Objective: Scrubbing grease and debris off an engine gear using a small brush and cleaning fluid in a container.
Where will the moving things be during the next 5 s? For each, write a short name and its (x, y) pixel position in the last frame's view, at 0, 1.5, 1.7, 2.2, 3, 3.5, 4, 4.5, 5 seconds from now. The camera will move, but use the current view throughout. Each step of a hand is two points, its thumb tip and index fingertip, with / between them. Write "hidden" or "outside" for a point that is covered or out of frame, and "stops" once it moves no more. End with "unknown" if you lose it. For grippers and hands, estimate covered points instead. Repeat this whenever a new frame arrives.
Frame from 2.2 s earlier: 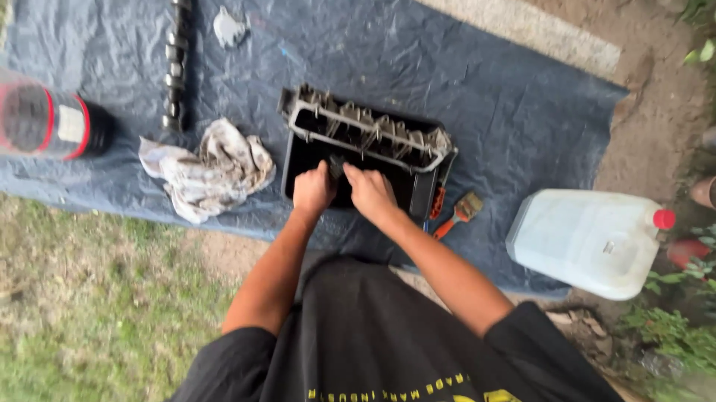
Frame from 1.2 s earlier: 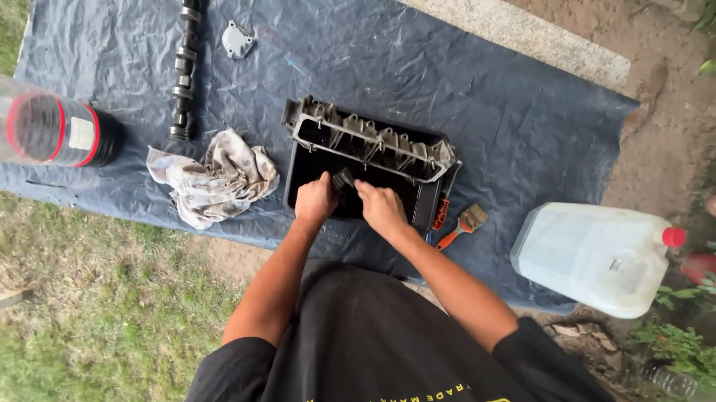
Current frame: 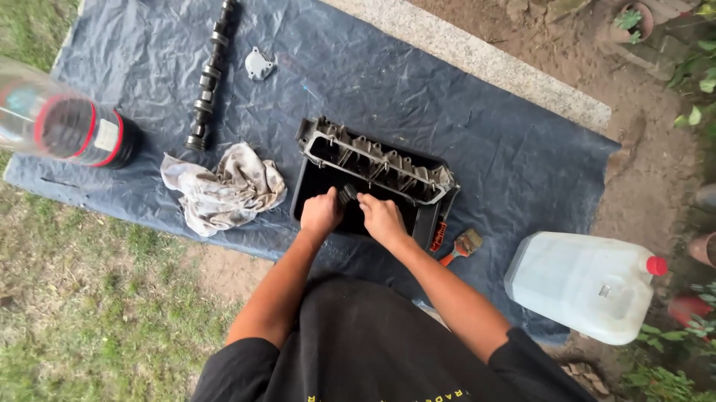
small dark scrubbing brush: (357, 197) (352, 194) (377, 220) (390, 207) (361, 207) (361, 195) (356, 188) (363, 201) (360, 192)
right hand: (361, 204)/(358, 197) (356, 203)/(351, 194) (383, 230)/(380, 222) (394, 216)/(391, 210) (366, 215)/(362, 207) (366, 202)/(362, 194) (361, 195)/(356, 187) (367, 211)/(362, 203) (363, 198)/(358, 190)

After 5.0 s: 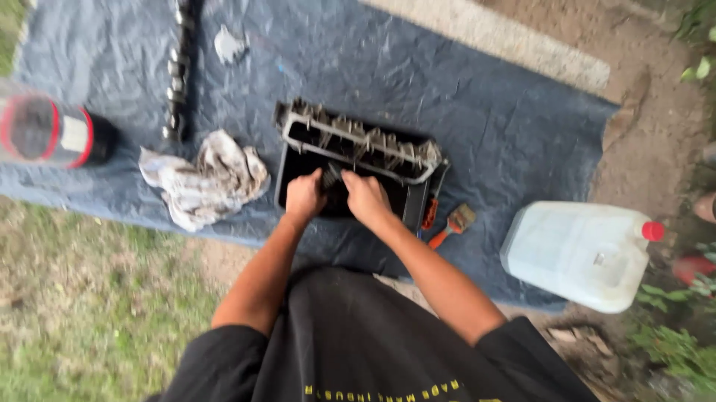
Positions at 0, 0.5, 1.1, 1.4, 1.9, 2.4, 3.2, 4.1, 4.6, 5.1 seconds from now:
small dark scrubbing brush: (342, 175) (342, 174) (350, 186) (341, 177) (345, 185) (338, 179) (367, 181) (336, 173) (342, 186) (337, 174)
right hand: (346, 182)/(341, 174) (346, 184)/(341, 175) (358, 194)/(351, 189) (347, 187)/(340, 177) (350, 195)/(345, 186) (343, 191)/(339, 184) (373, 191)/(370, 184) (337, 174)/(337, 178) (346, 194)/(343, 187) (341, 181)/(338, 179)

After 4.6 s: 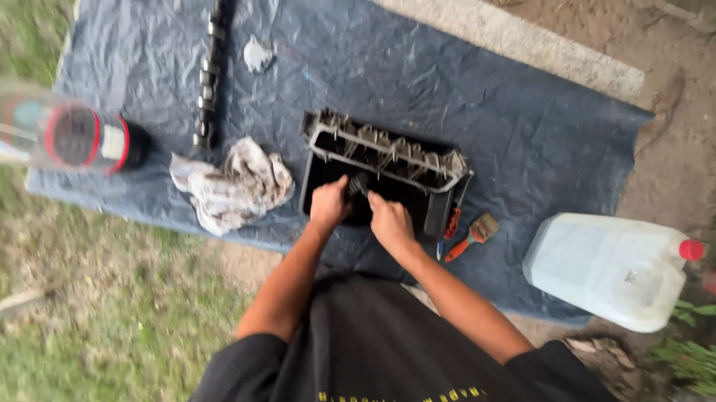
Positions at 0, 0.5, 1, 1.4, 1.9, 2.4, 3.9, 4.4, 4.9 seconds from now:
small dark scrubbing brush: (368, 194) (363, 182) (371, 191) (364, 178) (372, 193) (363, 178) (365, 182) (368, 181) (370, 191)
right hand: (372, 203)/(369, 195) (367, 190)/(364, 188) (374, 200)/(372, 191) (366, 182)/(364, 178) (377, 199)/(373, 192) (367, 186)/(363, 178) (370, 186)/(365, 182) (373, 186)/(369, 184) (374, 196)/(369, 194)

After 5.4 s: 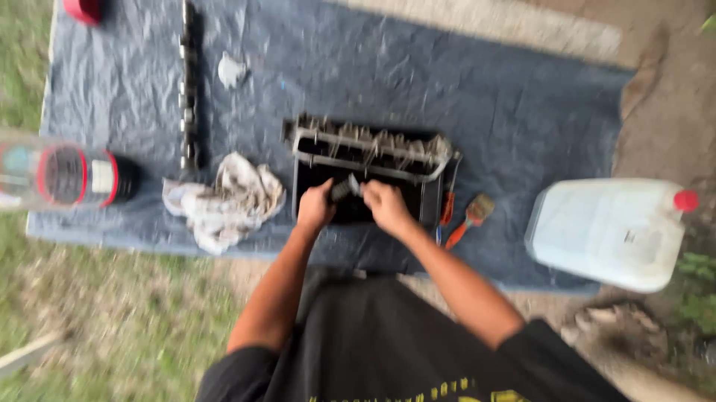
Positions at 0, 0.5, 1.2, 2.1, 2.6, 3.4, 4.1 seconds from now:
toothed metal engine gear: (340, 190) (342, 192) (377, 188) (387, 207) (372, 206) (351, 196) (360, 192)
small dark scrubbing brush: (359, 188) (355, 183) (416, 204) (382, 177) (381, 185) (376, 200) (368, 194)
left hand: (333, 203)/(334, 181) (335, 206)/(335, 183) (383, 201)/(365, 198) (388, 220)/(369, 213) (361, 217)/(358, 207) (349, 204)/(343, 194) (356, 202)/(351, 197)
right hand: (367, 192)/(365, 199) (362, 186)/(358, 186) (419, 212)/(416, 208) (422, 177)/(388, 186) (404, 186)/(386, 188) (382, 206)/(379, 200) (373, 202)/(369, 196)

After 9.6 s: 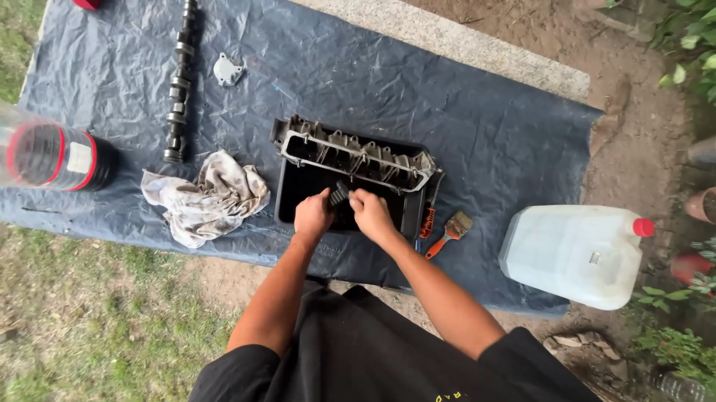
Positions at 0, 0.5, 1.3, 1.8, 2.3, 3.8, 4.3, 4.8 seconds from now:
toothed metal engine gear: (338, 195) (339, 194) (339, 196) (339, 195) (339, 197) (336, 196) (340, 200) (388, 218)
small dark scrubbing brush: (348, 193) (353, 196) (353, 194) (350, 189) (355, 200) (349, 183) (410, 219) (397, 207)
left hand: (332, 211)/(329, 195) (332, 209)/(329, 197) (331, 212)/(330, 194) (332, 212)/(331, 191) (332, 213)/(330, 193) (330, 213)/(330, 189) (333, 212)/(334, 204) (388, 232)/(377, 230)
right hand: (352, 198)/(348, 196) (356, 201)/(353, 199) (354, 199)/(352, 201) (354, 191)/(351, 190) (360, 207)/(357, 208) (354, 187)/(351, 189) (415, 227)/(412, 224) (426, 198)/(386, 192)

